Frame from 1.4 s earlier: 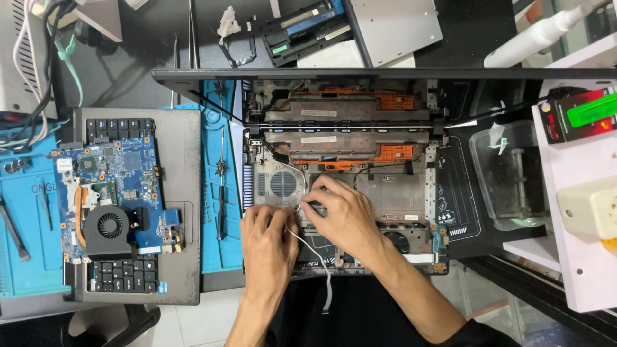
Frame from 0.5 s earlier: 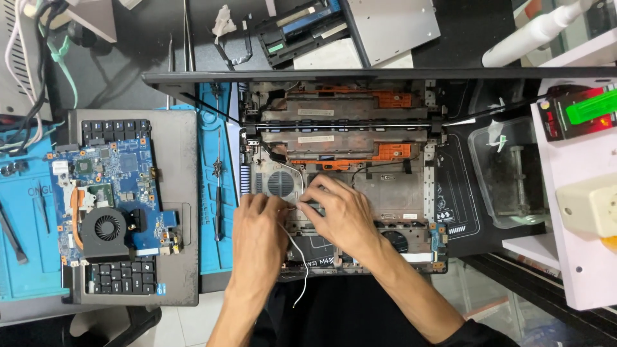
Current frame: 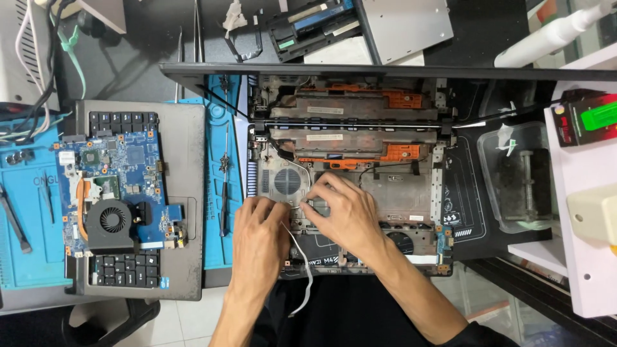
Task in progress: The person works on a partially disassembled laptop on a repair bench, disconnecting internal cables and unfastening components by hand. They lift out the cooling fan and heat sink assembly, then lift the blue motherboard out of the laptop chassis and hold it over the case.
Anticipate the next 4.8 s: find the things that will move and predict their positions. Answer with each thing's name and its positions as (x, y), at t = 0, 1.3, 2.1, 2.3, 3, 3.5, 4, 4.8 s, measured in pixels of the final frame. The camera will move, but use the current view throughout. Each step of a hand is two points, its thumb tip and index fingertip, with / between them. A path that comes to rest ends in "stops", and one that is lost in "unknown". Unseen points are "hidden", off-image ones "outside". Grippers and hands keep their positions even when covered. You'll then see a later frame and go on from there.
thin white antenna cable: (290, 233) (289, 212) (277, 231) (271, 236) (287, 242) (267, 236) (274, 216) (268, 212)
left hand: (280, 227)/(286, 210) (275, 246)/(281, 215) (249, 275)/(264, 266) (249, 280)/(258, 268) (317, 285)/(307, 283) (278, 267)/(280, 263) (279, 221)/(281, 221) (280, 215)/(283, 219)
right hand: (305, 206)/(313, 198) (302, 211)/(300, 205) (304, 223)/(294, 216) stops

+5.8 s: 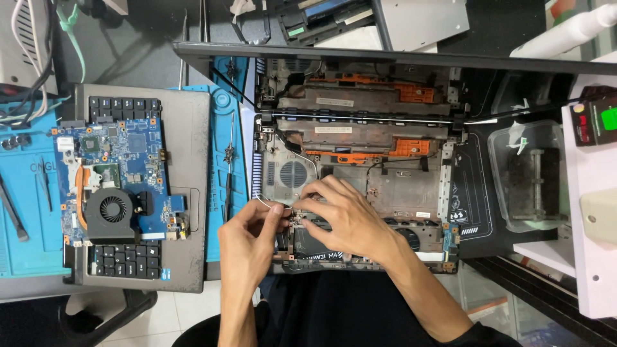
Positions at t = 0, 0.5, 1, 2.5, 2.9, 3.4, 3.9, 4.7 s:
thin white antenna cable: (269, 205) (282, 192) (289, 199) (274, 210) (275, 213) (277, 215) (281, 215) (302, 233)
left hand: (278, 206)/(281, 210) (290, 203)/(281, 208) (293, 216)/(287, 218) (271, 251)/(276, 237) (271, 256)/(276, 245) (286, 262)/(289, 249) (289, 267)/(299, 258) (334, 316)/(339, 304)
right hand: (306, 225)/(297, 206) (303, 235)/(302, 207) (302, 203)/(295, 187) (286, 213)/(287, 204) (287, 217)/(287, 210) (295, 220)/(294, 214) (296, 218)/(294, 212) (293, 212)/(293, 204)

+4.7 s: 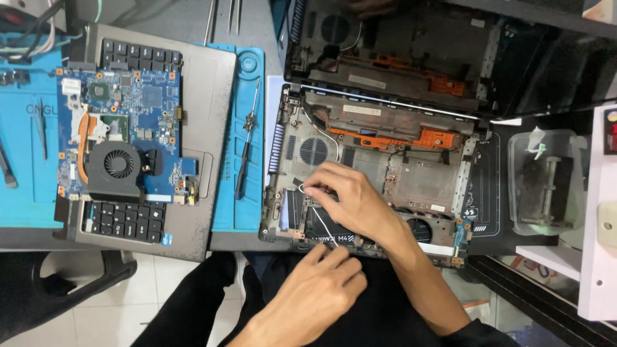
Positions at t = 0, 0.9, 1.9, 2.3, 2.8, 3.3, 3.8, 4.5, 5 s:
thin white antenna cable: (317, 214) (319, 217) (307, 222) (311, 222) (309, 221) (309, 219) (306, 221) (311, 221) (311, 222)
left hand: (342, 299)/(349, 287) (341, 311)/(367, 296) (319, 321)/(314, 318) (345, 321)/(349, 317) (344, 323)/(345, 320) (348, 296)/(342, 290) (342, 328)/(349, 305) (337, 296)/(337, 283) (343, 285)/(345, 280)
right hand: (309, 192)/(309, 184) (316, 190)/(306, 182) (314, 191)/(306, 184) (316, 192)/(309, 186) (317, 191)/(310, 188) (314, 193)/(308, 186) (314, 192)/(308, 188) (311, 215)/(307, 195) (311, 215)/(310, 195)

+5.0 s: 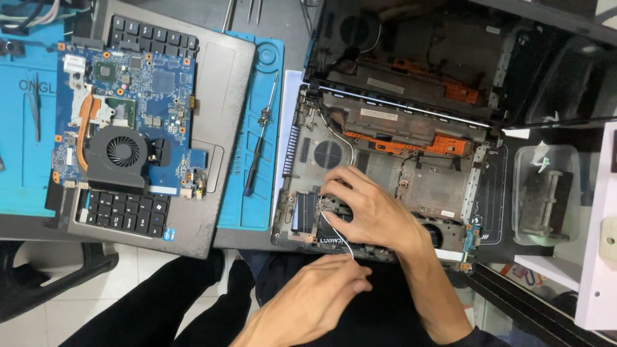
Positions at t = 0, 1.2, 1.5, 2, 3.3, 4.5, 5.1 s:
thin white antenna cable: (328, 222) (320, 214) (322, 213) (319, 214) (316, 211) (331, 216) (333, 215)
left hand: (359, 288)/(360, 282) (327, 243)/(326, 224) (325, 246)/(328, 232) (323, 253)/(327, 224) (326, 242)/(317, 212) (355, 268)/(360, 254) (275, 181)/(269, 163)
right hand: (325, 215)/(327, 195) (327, 212)/(325, 191) (328, 214)/(325, 193) (333, 216)/(325, 193) (328, 212)/(326, 190) (357, 211)/(358, 197) (372, 208)/(374, 195)

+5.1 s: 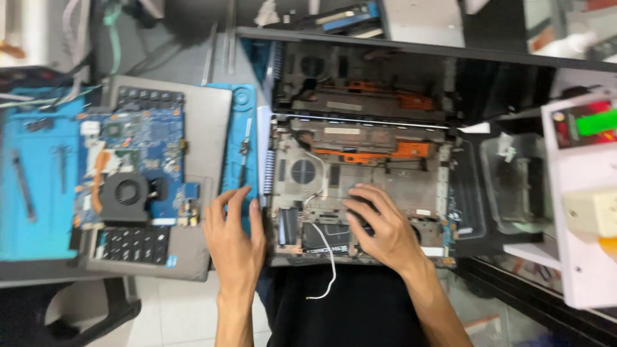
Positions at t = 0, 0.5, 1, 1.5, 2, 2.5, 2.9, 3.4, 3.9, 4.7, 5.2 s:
black cooling fan with copper heat sink: (121, 189) (121, 189) (121, 189) (121, 189) (121, 189) (121, 189) (121, 189) (121, 197) (177, 193) (207, 188) (207, 188)
blue laptop motherboard: (137, 166) (137, 166) (137, 166) (137, 166) (137, 166) (137, 166) (137, 166) (137, 166) (137, 166) (131, 177) (135, 179)
left hand: (254, 204)/(246, 189) (266, 211)/(266, 197) (266, 210)/(268, 198) (264, 210)/(270, 199) (261, 208)/(266, 197) (270, 217)/(272, 204) (177, 210)/(150, 200) (159, 211)/(93, 198) (205, 220)/(146, 185) (153, 208)/(74, 208) (141, 212)/(59, 218)
right hand: (350, 216)/(348, 203) (425, 197)/(432, 181) (429, 194)/(423, 179) (429, 188)/(422, 178) (430, 185)/(426, 174) (406, 186)/(403, 172) (365, 187)/(360, 177) (362, 187)/(357, 178) (366, 185)/(362, 176) stops

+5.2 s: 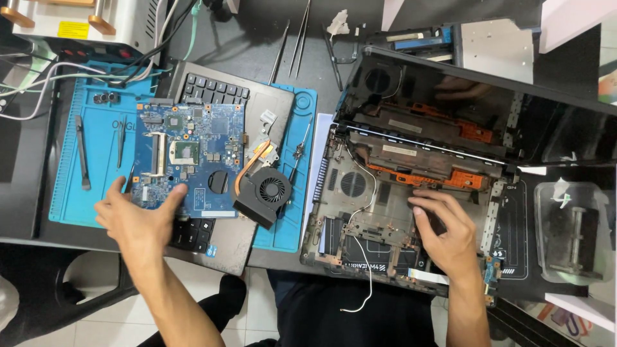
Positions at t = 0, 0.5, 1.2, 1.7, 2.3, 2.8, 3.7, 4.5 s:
black cooling fan with copper heat sink: (263, 184) (263, 184) (263, 184) (263, 184) (263, 184) (263, 184) (254, 183) (255, 214)
blue laptop motherboard: (189, 159) (170, 157) (122, 149) (307, 211) (371, 229) (378, 218) (380, 223) (380, 223)
left hand: (187, 193)/(112, 183) (112, 179)/(108, 179) (55, 203)/(57, 198) (244, 175)/(246, 169) (353, 174)/(350, 169) (342, 164)/(341, 147) (268, 195)/(238, 147) (247, 196)/(246, 167)
right hand: (416, 211)/(412, 201) (416, 211)/(412, 201) (419, 212)/(416, 200) (426, 212)/(426, 196) (434, 225)/(433, 195) (433, 221)/(442, 197) (437, 223)/(448, 200) (447, 224)/(459, 204)

